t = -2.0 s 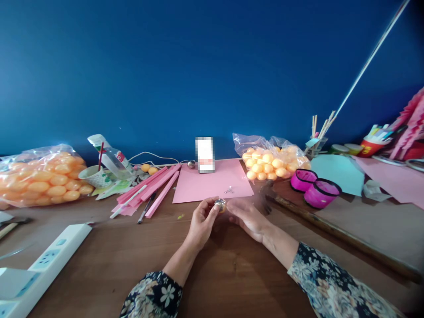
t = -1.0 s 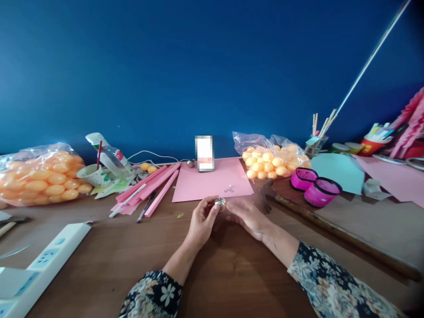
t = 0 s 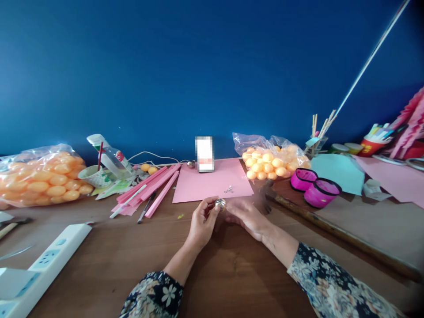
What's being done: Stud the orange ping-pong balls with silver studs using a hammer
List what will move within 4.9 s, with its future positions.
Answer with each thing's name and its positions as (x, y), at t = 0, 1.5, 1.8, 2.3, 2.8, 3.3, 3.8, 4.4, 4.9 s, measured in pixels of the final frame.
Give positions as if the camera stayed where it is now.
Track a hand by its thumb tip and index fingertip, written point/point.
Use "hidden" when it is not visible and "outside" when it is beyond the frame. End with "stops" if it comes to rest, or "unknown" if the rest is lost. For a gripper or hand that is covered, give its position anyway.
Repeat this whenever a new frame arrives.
orange ping-pong ball with silver studs: (220, 205) (221, 204) (221, 206) (220, 208) (220, 203) (219, 206) (218, 206) (210, 205) (211, 202)
left hand: (220, 206)/(220, 199) (219, 205)/(220, 198) (220, 207)/(222, 202) (218, 204)/(221, 204) (221, 206)/(219, 195) (223, 208)/(220, 200) (221, 207)/(220, 198) (216, 206)/(209, 194) (211, 202)/(208, 190)
right hand: (229, 205)/(225, 206) (230, 203)/(228, 207) (227, 204)/(229, 207) (224, 210)/(223, 202) (227, 204)/(223, 196) (224, 212)/(220, 198) (224, 211)/(222, 196) (233, 194)/(230, 192) (233, 190)/(228, 190)

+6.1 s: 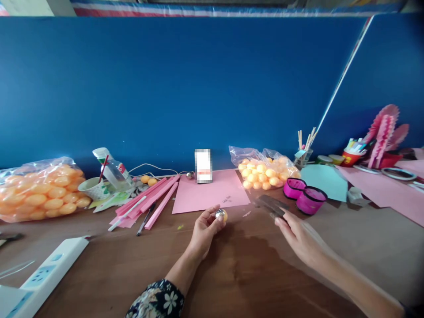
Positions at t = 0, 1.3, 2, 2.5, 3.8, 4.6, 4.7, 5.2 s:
orange ping-pong ball with silver studs: (221, 216) (225, 221) stops
claw hammer with wooden handle: (311, 249) (293, 252) (296, 251) (296, 254) (300, 255) stops
left hand: (222, 216)/(219, 206) (231, 227)/(226, 211) (231, 229)/(222, 208) (232, 227)/(227, 216) (232, 228)/(226, 214) (231, 227)/(227, 217) (231, 226)/(227, 217) (229, 222)/(225, 214)
right hand: (280, 218)/(275, 216) (258, 222)/(257, 230) (259, 222)/(255, 228) (261, 225)/(260, 234) (262, 223)/(259, 231) (261, 224)/(258, 234) (260, 224)/(258, 234) (263, 222)/(261, 232)

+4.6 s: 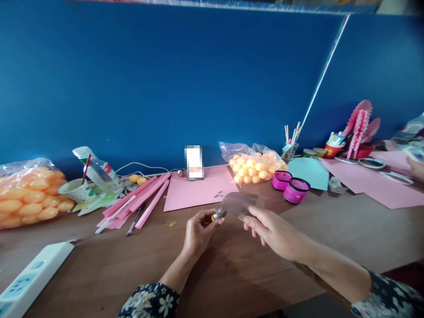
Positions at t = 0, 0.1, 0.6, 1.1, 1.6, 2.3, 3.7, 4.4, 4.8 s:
orange ping-pong ball with silver studs: (217, 216) (217, 216) (216, 214) (212, 213) (212, 214) (211, 215) (210, 213) (208, 208) (211, 208)
claw hammer with wooden handle: (282, 243) (281, 242) (283, 241) (297, 238) (317, 233) (316, 227) (311, 222) stops
left hand: (222, 220)/(218, 211) (222, 220)/(218, 211) (220, 216)/(216, 209) (214, 212)/(210, 202) (213, 211)/(210, 204) (213, 212)/(211, 205) (210, 209)/(209, 204) (212, 212)/(205, 199) (214, 212)/(207, 199)
right hand: (248, 216)/(246, 225) (248, 215)/(246, 225) (251, 213)/(249, 223) (263, 212)/(257, 205) (276, 214)/(271, 207) (277, 205)/(270, 201) (223, 192)/(222, 194) (219, 208)/(220, 209) (221, 208)/(221, 210)

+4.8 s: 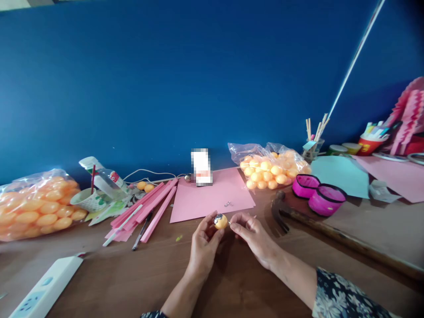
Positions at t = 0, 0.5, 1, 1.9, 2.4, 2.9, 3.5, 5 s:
left hand: (224, 228)/(216, 211) (227, 233)/(220, 215) (227, 233)/(221, 216) (227, 233)/(221, 217) (226, 233)/(221, 218) (227, 233)/(221, 218) (226, 232)/(222, 220) (227, 230)/(219, 212)
right hand: (232, 224)/(232, 226) (231, 224)/(231, 228) (230, 224)/(230, 228) (230, 225)/(230, 229) (230, 225)/(231, 229) (230, 226)/(230, 229) (231, 227)/(230, 229) (233, 221)/(229, 216)

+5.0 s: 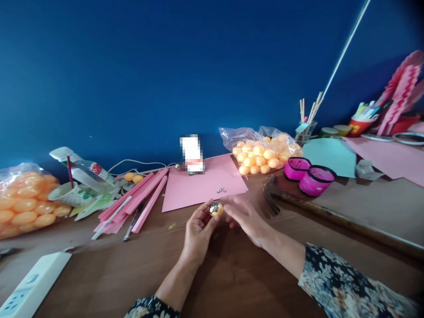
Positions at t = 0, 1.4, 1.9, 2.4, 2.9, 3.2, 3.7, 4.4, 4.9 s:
orange ping-pong ball with silver studs: (216, 209) (214, 212) (208, 212) (212, 214) (209, 213) (209, 216) (207, 214) (207, 211) (210, 209)
left hand: (219, 216)/(211, 199) (218, 219)/(215, 203) (216, 215)/(209, 201) (220, 218)/(211, 204) (215, 215)/(206, 199) (216, 218)/(210, 208) (215, 219)/(207, 202) (213, 215)/(208, 202) (212, 213)/(205, 197)
right hand: (224, 207)/(221, 202) (221, 213)/(212, 203) (224, 199)/(220, 197) (226, 196)/(224, 198) (228, 188)/(224, 188) (230, 189)/(224, 185) (225, 206)/(224, 201) (223, 210)/(222, 209) (223, 209)/(224, 210)

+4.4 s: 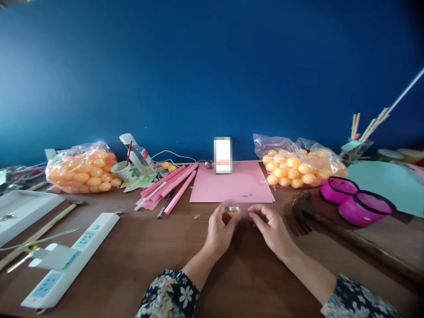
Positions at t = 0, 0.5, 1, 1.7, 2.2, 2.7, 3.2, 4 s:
orange ping-pong ball with silver studs: (233, 210) (237, 208) (241, 208) (242, 210) (242, 210) (242, 209) (239, 211) (239, 212)

